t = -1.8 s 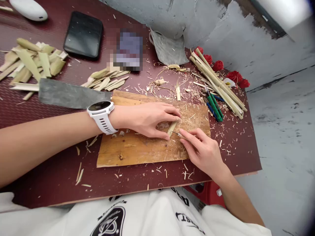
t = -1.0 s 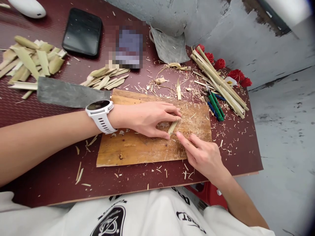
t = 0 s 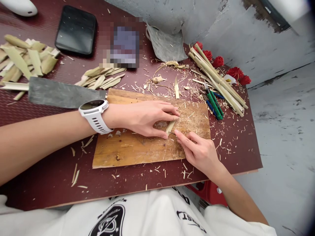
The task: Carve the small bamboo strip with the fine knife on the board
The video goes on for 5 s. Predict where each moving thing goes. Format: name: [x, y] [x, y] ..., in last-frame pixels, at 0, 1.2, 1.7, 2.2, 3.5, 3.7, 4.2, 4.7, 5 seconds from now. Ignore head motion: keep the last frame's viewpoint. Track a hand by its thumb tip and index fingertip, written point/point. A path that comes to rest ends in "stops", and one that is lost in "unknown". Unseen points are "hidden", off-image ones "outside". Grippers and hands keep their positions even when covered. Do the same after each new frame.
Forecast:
small bamboo strip: [170, 127] [170, 127] [170, 128] [168, 131] [165, 131] stops
fine carving knife: [175, 133] [174, 133] [178, 133] [198, 121] [174, 122] stops
left hand: [169, 137]/[181, 123] [168, 136]/[179, 123] [170, 137]/[171, 124] [166, 125]/[158, 128] [169, 129]/[173, 122] [169, 129]/[173, 122] [171, 129]/[170, 121] stops
right hand: [183, 142]/[175, 131] [186, 142]/[175, 132] [186, 141]/[181, 131] [199, 129]/[198, 118] [185, 131]/[175, 121] [186, 131]/[175, 121] [190, 133]/[176, 123] [187, 131]/[176, 122] [187, 130]/[175, 122]

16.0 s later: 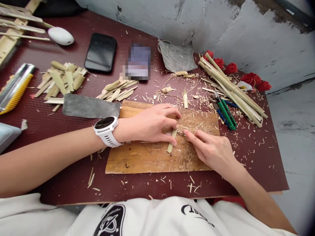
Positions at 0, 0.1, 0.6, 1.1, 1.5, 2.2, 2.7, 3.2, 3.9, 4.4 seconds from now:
small bamboo strip: [172, 140] [171, 141] [172, 141] [172, 141] [171, 141] [187, 149] [196, 141] [200, 138] [173, 141] [174, 132]
fine carving knife: [184, 134] [183, 134] [183, 134] [183, 135] [183, 134] [209, 145] [207, 144] [218, 142] [205, 136] [192, 130]
left hand: [177, 145]/[174, 132] [176, 145]/[175, 132] [176, 145]/[173, 132] [176, 145]/[174, 132] [176, 146]/[178, 131] [189, 148]/[190, 135] [188, 142]/[187, 140] [186, 143]/[187, 141] [182, 131]/[184, 132] [170, 133]/[164, 133]
right hand: [195, 139]/[185, 131] [193, 139]/[184, 131] [191, 138]/[184, 131] [193, 139]/[184, 132] [193, 140]/[184, 132] [199, 150]/[204, 150] [197, 148]/[196, 143] [202, 143]/[203, 138] [200, 144]/[195, 136] [196, 142]/[191, 127]

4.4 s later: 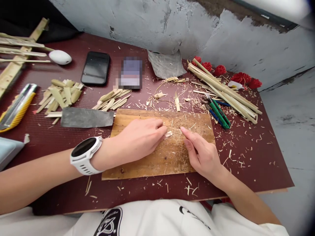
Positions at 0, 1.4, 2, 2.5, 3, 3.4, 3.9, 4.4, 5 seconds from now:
small bamboo strip: [167, 135] [162, 141] [161, 141] [162, 141] [162, 141] [162, 141] [161, 140] [164, 139] [171, 126]
fine carving knife: [183, 132] [172, 134] [173, 135] [173, 134] [172, 134] [172, 135] [173, 135] [190, 130] [184, 134]
left hand: [163, 136]/[158, 136] [166, 139]/[169, 132] [166, 139]/[167, 133] [166, 138]/[167, 134] [166, 138]/[163, 136] [166, 138]/[166, 135] [167, 139]/[168, 130] [163, 134]/[168, 129] [165, 132]/[172, 127]
right hand: [188, 143]/[182, 129] [184, 142]/[173, 133] [188, 143]/[175, 135] [186, 142]/[173, 133] [186, 141]/[173, 133] [188, 143]/[174, 135] [187, 142]/[175, 134] [192, 134]/[193, 131] [185, 138]/[185, 135]

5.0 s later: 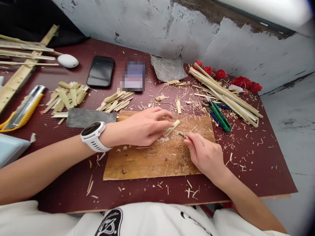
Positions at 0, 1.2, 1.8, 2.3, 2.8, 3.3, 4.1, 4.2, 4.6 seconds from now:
fine carving knife: [185, 136] [178, 139] [176, 141] [176, 141] [180, 140] [176, 140] stops
left hand: [167, 134]/[173, 129] [170, 143]/[176, 132] [169, 143]/[179, 134] stops
right hand: [186, 140]/[186, 137] [181, 141]/[189, 147] [179, 143]/[188, 149] [178, 145]/[187, 152] [181, 142]/[190, 150] [178, 142]/[187, 148] [178, 144]/[187, 151] stops

